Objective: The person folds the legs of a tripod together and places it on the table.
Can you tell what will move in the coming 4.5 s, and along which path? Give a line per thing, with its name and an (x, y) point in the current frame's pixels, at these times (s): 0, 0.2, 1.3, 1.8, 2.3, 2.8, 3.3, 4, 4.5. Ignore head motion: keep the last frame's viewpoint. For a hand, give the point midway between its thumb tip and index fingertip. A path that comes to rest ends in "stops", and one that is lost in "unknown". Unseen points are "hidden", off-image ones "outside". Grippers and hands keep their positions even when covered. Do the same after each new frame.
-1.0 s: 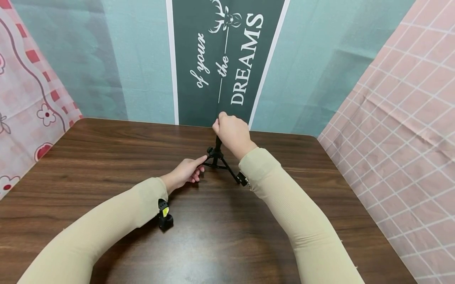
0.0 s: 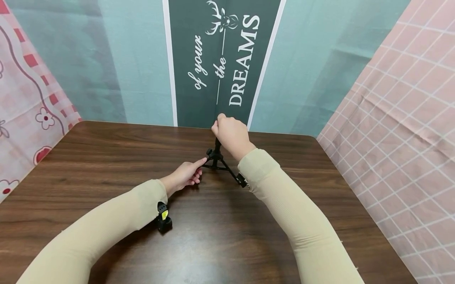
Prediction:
left hand: (206, 167) (206, 168) (205, 168) (204, 167) (204, 166) (204, 174) stops

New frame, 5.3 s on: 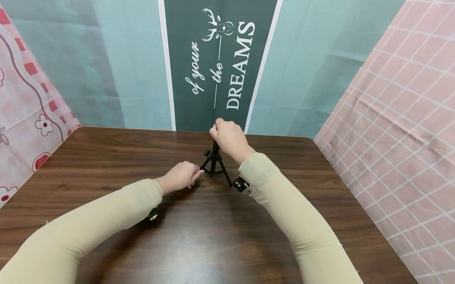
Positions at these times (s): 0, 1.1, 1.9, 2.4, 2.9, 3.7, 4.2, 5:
left hand: (202, 179) (204, 180) (208, 178) (210, 165) (211, 165) (212, 167) (214, 165) (213, 170)
right hand: (221, 129) (221, 131) (220, 130) (217, 129) (229, 179) (227, 179) stops

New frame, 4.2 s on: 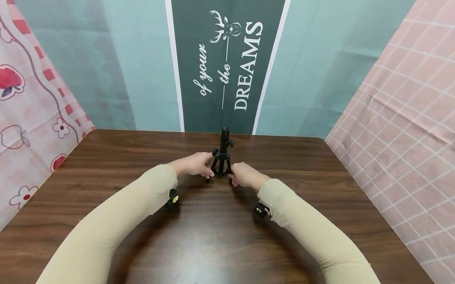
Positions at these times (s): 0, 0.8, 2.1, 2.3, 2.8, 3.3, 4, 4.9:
left hand: (222, 166) (221, 171) (217, 181) (213, 178) (209, 167) (206, 162) (204, 158) (205, 157)
right hand: (235, 180) (232, 180) (227, 136) (230, 135) (237, 133) (243, 135) (249, 142) (249, 150)

